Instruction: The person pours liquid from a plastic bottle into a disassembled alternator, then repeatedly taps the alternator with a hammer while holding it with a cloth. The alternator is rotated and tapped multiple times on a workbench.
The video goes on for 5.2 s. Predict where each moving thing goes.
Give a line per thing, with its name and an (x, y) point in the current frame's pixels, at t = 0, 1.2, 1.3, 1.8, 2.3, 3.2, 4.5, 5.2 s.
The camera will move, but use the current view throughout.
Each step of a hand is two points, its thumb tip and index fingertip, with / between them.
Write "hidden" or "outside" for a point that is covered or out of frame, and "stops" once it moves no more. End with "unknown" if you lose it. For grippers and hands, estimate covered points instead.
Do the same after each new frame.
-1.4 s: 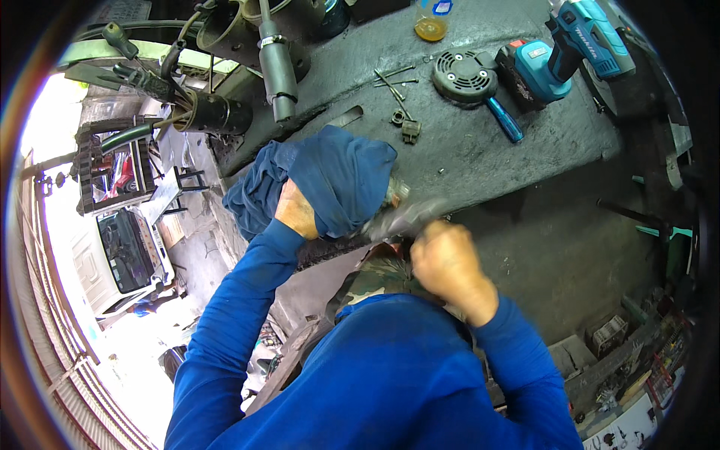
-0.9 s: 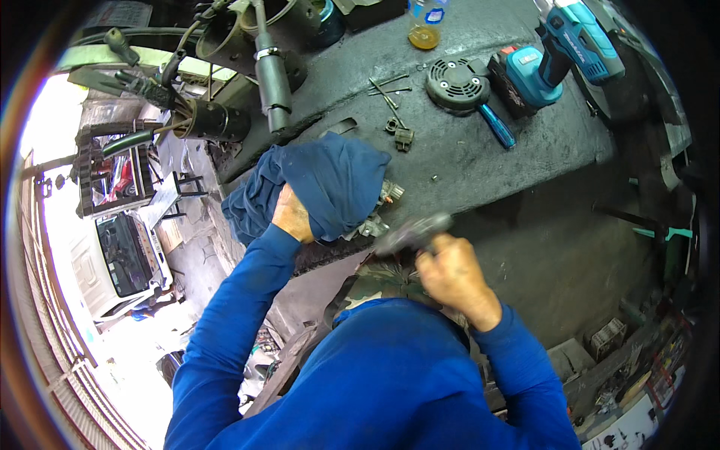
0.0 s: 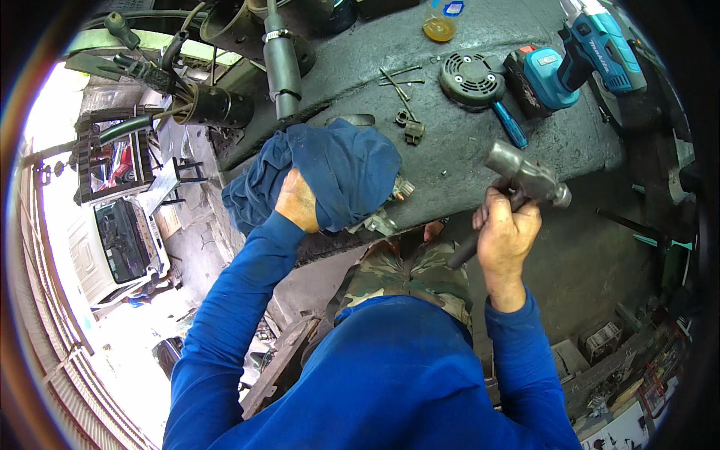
ball-peen hammer: (512, 202) (441, 215) (431, 235) (513, 186) (424, 222) (427, 248) (580, 120) (581, 128)
grey metal alternator: (378, 200) (381, 198) (378, 196) (382, 200) (378, 199) (375, 203) (358, 196) (360, 188)
blue cloth: (321, 174) (322, 172) (321, 171) (324, 172) (323, 173) (321, 173) (259, 200) (259, 200)
left hand: (355, 195)/(360, 164) (352, 195)/(356, 170) (349, 187)/(352, 163) (350, 188)/(354, 165) (348, 196)/(351, 175) (340, 194)/(340, 175) (296, 253)/(272, 228) (383, 243)/(348, 201)
right hand: (473, 210)/(467, 212) (449, 222)/(452, 222) (445, 226)/(443, 220) (479, 196)/(474, 203) (443, 224)/(450, 225) (432, 259)/(431, 245) (576, 65)/(575, 56) (536, 196)/(537, 193)

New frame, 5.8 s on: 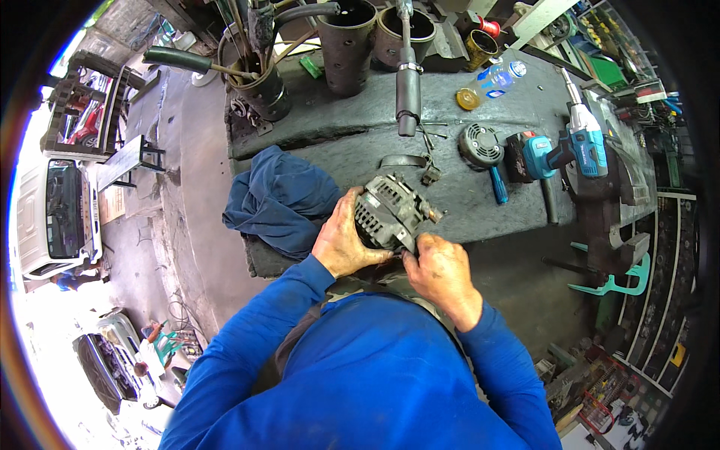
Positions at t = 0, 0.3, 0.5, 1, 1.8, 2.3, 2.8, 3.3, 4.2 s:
ball-peen hammer: (548, 193) (548, 193) (548, 193) (548, 193) (548, 193) (548, 193) (546, 177) (563, 200) (433, 260)
grey metal alternator: (390, 214) (397, 218) (374, 209) (365, 226) (339, 204) (343, 210) (345, 210) (351, 209) (353, 210)
left hand: (386, 254)/(358, 188) (395, 250)/(374, 212) (370, 251)/(342, 210) (358, 209)/(341, 191) (316, 185)/(306, 173) (301, 227)/(286, 203) (335, 235)/(309, 183) (351, 239)/(323, 178) (363, 228)/(362, 152)
right hand: (403, 252)/(420, 249) (394, 235)/(415, 232) (357, 221)/(373, 213) (457, 255)/(461, 252) (498, 235)/(499, 231) (538, 208)/(538, 206) (531, 162)/(538, 157) (569, 179)/(563, 185) (420, 263)/(421, 249)

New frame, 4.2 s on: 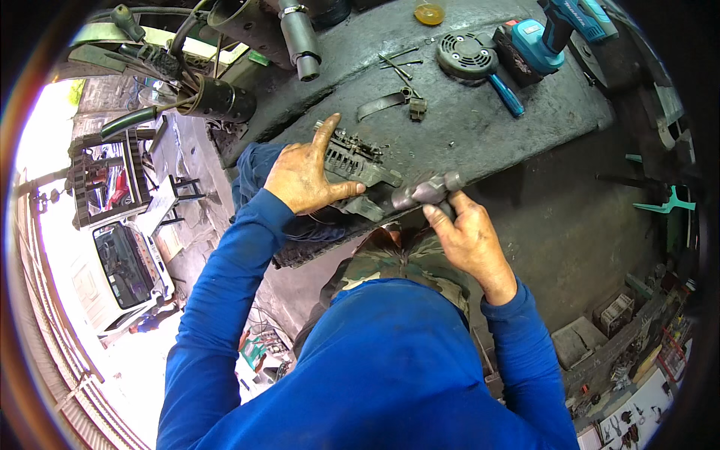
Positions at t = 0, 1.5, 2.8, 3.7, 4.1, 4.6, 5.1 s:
ball-peen hammer: (442, 206) (467, 251) (414, 236) (396, 232) (393, 237) (448, 242) (389, 239)
left hand: (360, 191)/(331, 114) (355, 193)/(361, 107) (352, 201)/(364, 111) (355, 198)/(361, 125) (357, 204)/(370, 125) (353, 208)/(370, 127) (351, 211)/(375, 130)
right hand: (433, 212)/(432, 196) (452, 256)/(449, 240) (401, 229)/(398, 233) (402, 228)/(398, 222) (397, 230)/(395, 235) (432, 231)/(425, 237) (394, 239)/(391, 246)

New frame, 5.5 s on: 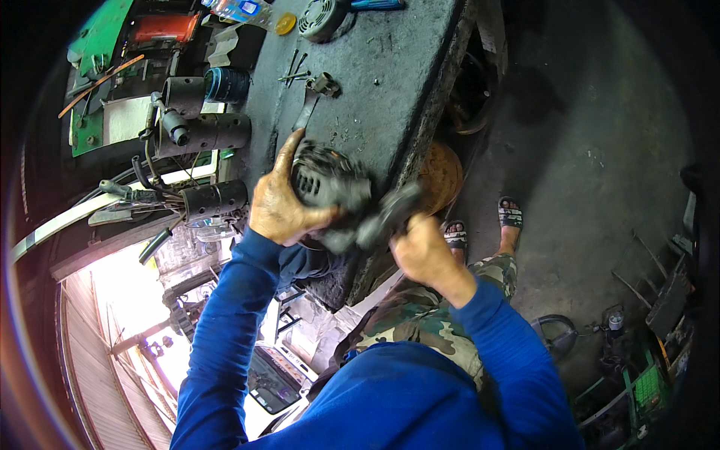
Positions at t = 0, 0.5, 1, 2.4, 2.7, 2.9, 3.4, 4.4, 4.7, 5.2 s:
ball-peen hammer: (403, 227) (402, 244) (481, 193) (395, 238) (426, 208) (454, 205) (489, 192) (578, 238) (588, 207) (599, 234)
left hand: (340, 214)/(304, 128) (340, 207)/(301, 125) (343, 204)/(302, 122) (346, 208)/(306, 125) (343, 207)/(305, 125) (344, 206)/(301, 124) (344, 207)/(302, 129) (266, 280)/(251, 266) (292, 283)/(287, 278) (304, 265)/(289, 257)
right hand: (413, 224)/(418, 229) (416, 229)/(413, 231) (464, 187)/(458, 202) (408, 231)/(419, 238) (419, 221)/(424, 232) (441, 203)/(442, 212) (455, 189)/(453, 203) (577, 245)/(579, 236) (588, 215)/(588, 208) (597, 240)/(598, 246)

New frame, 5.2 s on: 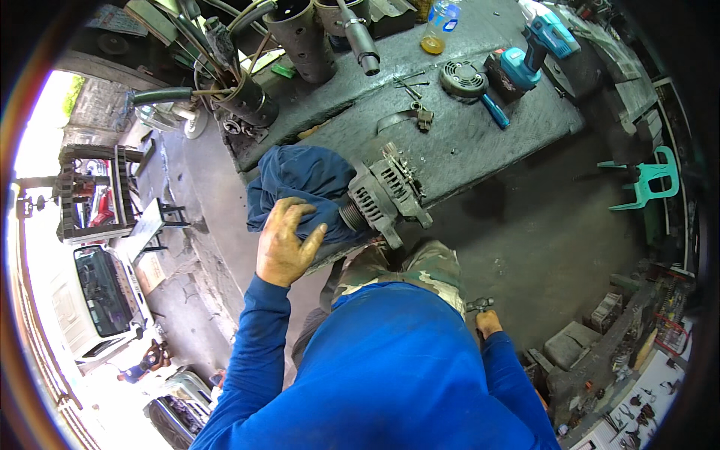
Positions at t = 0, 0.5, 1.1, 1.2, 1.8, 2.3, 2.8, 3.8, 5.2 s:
ball-peen hammer: (481, 314) (502, 275) (508, 228) (506, 228) (510, 249) (496, 278) (516, 255) (510, 255) (506, 251)
grey metal alternator: (384, 196) (384, 196) (380, 198) (382, 197) (389, 190) (383, 193) (353, 218) (354, 225) (367, 200)
left hand: (318, 226)/(309, 211) (360, 221)/(326, 194) (394, 238)/(334, 209) (387, 240)/(333, 202) (384, 231)/(372, 153) (373, 231)/(365, 155) (370, 254)/(327, 203) (372, 264)/(327, 211) (372, 226)/(331, 176)
right hand: (479, 316)/(477, 321) (496, 287)/(499, 288) (507, 237)/(512, 243) (506, 236)/(511, 242) (506, 257)/(510, 262) (493, 282)/(495, 287) (511, 261)/(515, 266) (506, 262)/(510, 266) (501, 256)/(505, 262)

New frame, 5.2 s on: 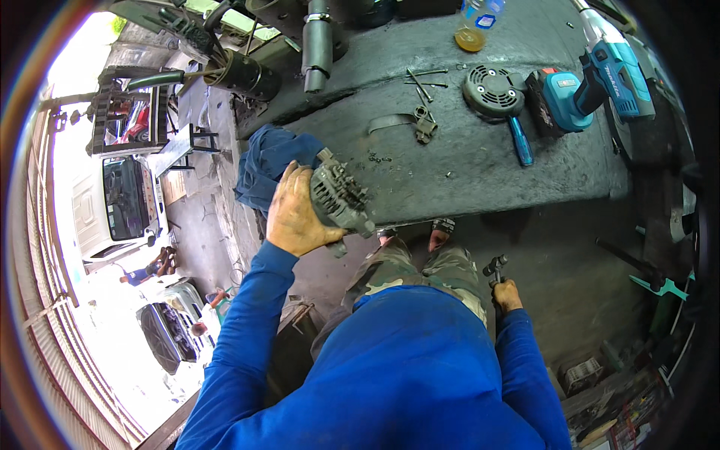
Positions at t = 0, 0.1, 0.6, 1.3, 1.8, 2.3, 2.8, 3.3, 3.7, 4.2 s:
ball-peen hammer: (498, 278) (497, 277) (496, 280) (502, 275) (493, 288) (491, 292) (491, 281) (497, 279) (508, 266) (511, 277)
grey metal alternator: (336, 198) (353, 187) (374, 182) (374, 182) (374, 182) (374, 182) (374, 182) (374, 182) (372, 181) (378, 178)
left hand: (338, 222)/(309, 165) (359, 214)/(325, 159) (337, 176)/(312, 124) (311, 190)/(302, 183) (329, 189)/(321, 190) (339, 191)/(333, 172) (341, 188)/(334, 162) (340, 188)/(329, 164) (367, 219)/(337, 165) (392, 212)/(348, 146)
right hand: (490, 281)/(493, 288) (490, 281)/(493, 288) (490, 283)/(491, 293) (496, 279)/(499, 287) (486, 295)/(489, 300) (483, 300)/(487, 304) (484, 289)/(488, 290) (489, 285)/(493, 290) (501, 272)/(504, 279) (503, 284)/(507, 290)

